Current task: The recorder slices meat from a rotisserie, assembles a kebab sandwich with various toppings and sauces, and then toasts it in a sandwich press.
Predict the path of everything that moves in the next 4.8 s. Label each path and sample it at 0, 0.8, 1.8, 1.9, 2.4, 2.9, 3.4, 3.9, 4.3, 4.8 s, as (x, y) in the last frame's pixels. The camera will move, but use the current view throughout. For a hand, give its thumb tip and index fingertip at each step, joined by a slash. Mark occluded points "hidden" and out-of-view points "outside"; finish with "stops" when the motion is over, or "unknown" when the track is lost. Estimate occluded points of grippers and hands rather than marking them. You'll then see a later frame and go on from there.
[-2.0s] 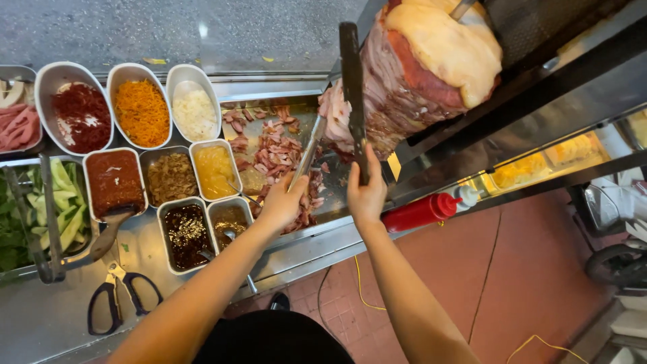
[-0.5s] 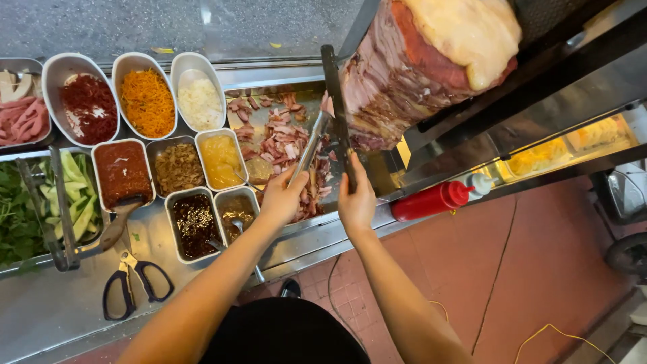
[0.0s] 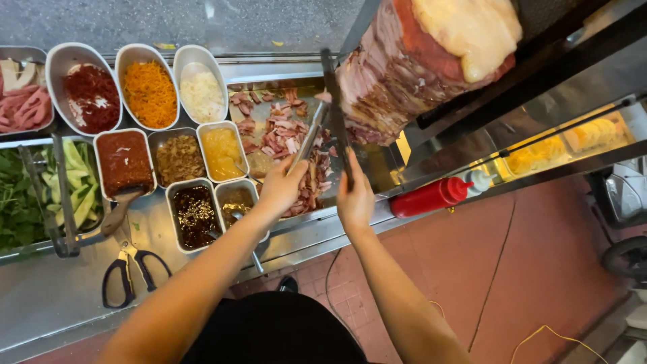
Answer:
long carving knife: (338, 116) (396, 107) (397, 40) (394, 48) (387, 49) (378, 67) (375, 84) (364, 96) (362, 110) (349, 121)
shiny metal tongs: (308, 141) (325, 146) (319, 136) (320, 132) (319, 134) (318, 135) (319, 134) (317, 133) (304, 139) (306, 143)
left hand: (306, 163)/(309, 162) (326, 172)/(327, 174) (318, 161)/(318, 161) (318, 159)/(317, 155) (317, 160)/(318, 154) (317, 161)/(317, 155) (318, 159)/(318, 153) (316, 160)/(314, 149) (303, 165)/(303, 158) (304, 167)/(309, 168)
right hand: (345, 178)/(354, 155) (390, 186)/(409, 169) (392, 125)/(409, 101) (391, 135)/(406, 113) (384, 134)/(399, 111) (378, 143)/(391, 122) (371, 156)/(385, 135) (362, 162)/(375, 142) (362, 170)/(375, 150) (357, 175)/(365, 154)

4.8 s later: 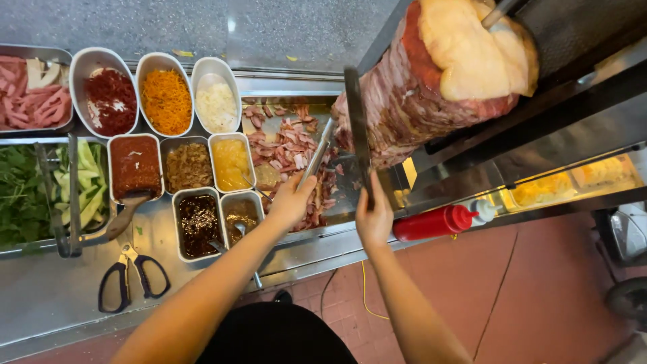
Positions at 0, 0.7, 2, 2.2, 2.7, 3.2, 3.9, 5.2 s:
long carving knife: (360, 136) (346, 134) (344, 196) (345, 187) (362, 162) (373, 157) (432, 97) (410, 89)
shiny metal tongs: (316, 155) (318, 154) (300, 163) (305, 161) (295, 170) (328, 173) (340, 157) (335, 150)
left hand: (314, 178)/(318, 179) (311, 179)/(314, 180) (298, 184)/(302, 188) (302, 179)/(304, 191) (295, 187)/(300, 192) (327, 197)/(322, 185) (337, 185)/(334, 176) (331, 176)/(332, 172)
right hand: (364, 190)/(374, 170) (351, 188)/(362, 166) (354, 248)/(359, 227) (353, 236)/(360, 218) (363, 216)/(379, 198) (370, 220)/(393, 204) (424, 170)/(447, 155) (403, 161)/(417, 151)

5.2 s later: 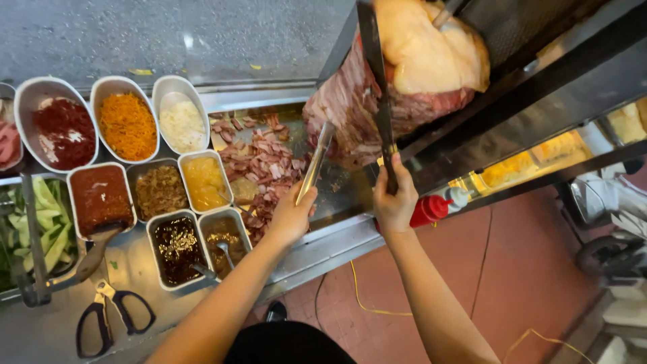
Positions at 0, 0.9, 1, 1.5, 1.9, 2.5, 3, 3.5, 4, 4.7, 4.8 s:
long carving knife: (380, 98) (359, 94) (357, 100) (360, 110) (362, 124) (346, 127) (344, 133) (334, 140) (333, 142) (336, 186) (336, 185)
shiny metal tongs: (315, 164) (312, 143) (312, 142) (315, 147) (308, 155) (300, 174) (302, 179) (299, 178) stops
left hand: (314, 190)/(315, 185) (312, 172)/(314, 171) (312, 172)/(314, 172) (312, 178)/(313, 170) (305, 182)/(310, 184) (298, 196)/(305, 205) (300, 199)/(301, 216) (298, 198)/(300, 210) (298, 201)/(302, 198) stops
right hand: (382, 168)/(394, 157) (372, 166)/(382, 149) (365, 169)/(376, 152) (367, 176)/(377, 161) (369, 183)/(379, 167) (353, 183)/(363, 167) (352, 191)/(361, 174) (343, 195)/(352, 177) (341, 197)/(350, 178) (345, 232)/(354, 214) (346, 233)/(355, 215)

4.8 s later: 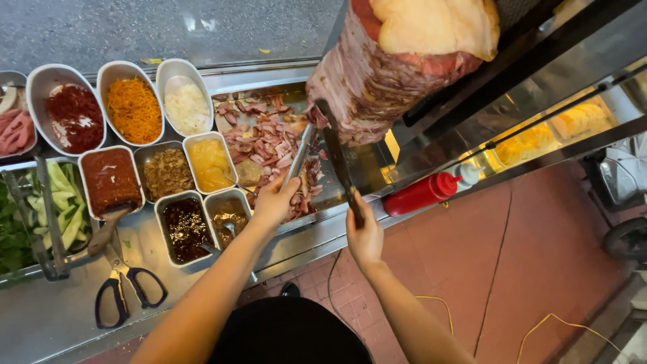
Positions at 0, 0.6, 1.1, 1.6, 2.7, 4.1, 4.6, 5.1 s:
long carving knife: (339, 162) (334, 167) (321, 124) (330, 171) (334, 139) (334, 179) (367, 152) (400, 119)
shiny metal tongs: (299, 158) (288, 163) (289, 161) (278, 162) (301, 172) (296, 177) (335, 169) (314, 142)
left hand: (298, 179)/(307, 174) (287, 183)/(289, 174) (287, 182)/(291, 177) (275, 184)/(280, 184) (298, 182)/(306, 186) (286, 182)/(301, 191) (335, 186)/(340, 198) (317, 161)/(320, 168)
right hand: (350, 210)/(358, 192) (345, 212)/(354, 193) (337, 173)/(344, 151) (341, 215)/(349, 197) (348, 193)/(358, 173) (344, 229)/(355, 211) (364, 221)/(383, 206) (406, 190)/(425, 173)

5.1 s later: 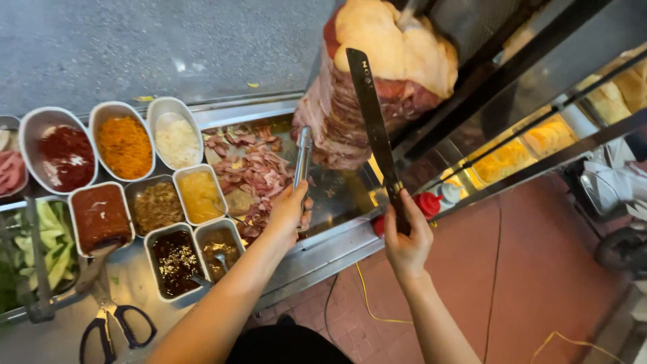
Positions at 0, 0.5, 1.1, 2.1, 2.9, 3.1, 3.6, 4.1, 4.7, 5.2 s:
long carving knife: (378, 140) (358, 77) (353, 91) (341, 80) (348, 132) (337, 95) (330, 108) (327, 114) (321, 132) (322, 162)
shiny metal tongs: (301, 165) (294, 151) (308, 111) (302, 122) (299, 130) (303, 137) (295, 151) (288, 159) (291, 170) (288, 176)
left hand: (304, 183)/(308, 189) (295, 177)/(302, 186) (310, 146)/(315, 136) (303, 148)/(306, 142) (298, 159)/(303, 157) (301, 163)/(305, 164) (295, 168)/(302, 168) (290, 177)/(292, 176) (289, 193)/(295, 200) (287, 196)/(293, 197)
right hand: (389, 206)/(405, 190) (364, 150)/(379, 127) (359, 163)/(373, 143) (357, 152)/(365, 129) (360, 188)/(367, 170) (353, 161)/(359, 140) (346, 169)/(352, 149) (340, 172)/(349, 153) (332, 186)/(340, 167) (333, 209)/(341, 190)

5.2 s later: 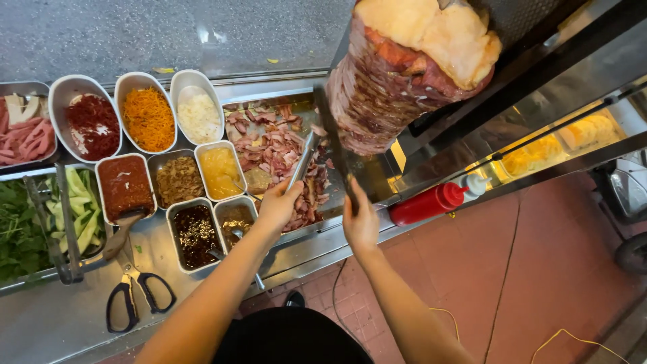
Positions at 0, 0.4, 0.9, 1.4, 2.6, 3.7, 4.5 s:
long carving knife: (338, 150) (338, 180) (346, 95) (371, 68) (373, 91) (360, 106) (350, 143)
shiny metal tongs: (301, 163) (280, 157) (304, 126) (315, 132) (316, 142) (310, 147) (307, 141)
kebab meat stack on a spit: (407, 71) (407, 71) (407, 71) (407, 71) (402, 60) stops
left hand: (300, 183)/(306, 184) (282, 177)/(287, 181) (305, 150)/(307, 147) (313, 156)/(317, 153) (313, 166)/(318, 161) (310, 165)/(314, 161) (307, 162)/(309, 158)
right hand: (346, 198)/(355, 179) (350, 228)/(356, 209) (362, 160)/(370, 136) (379, 142)/(390, 119) (385, 156)/(395, 136) (367, 168)/(376, 148) (354, 194)/(366, 175)

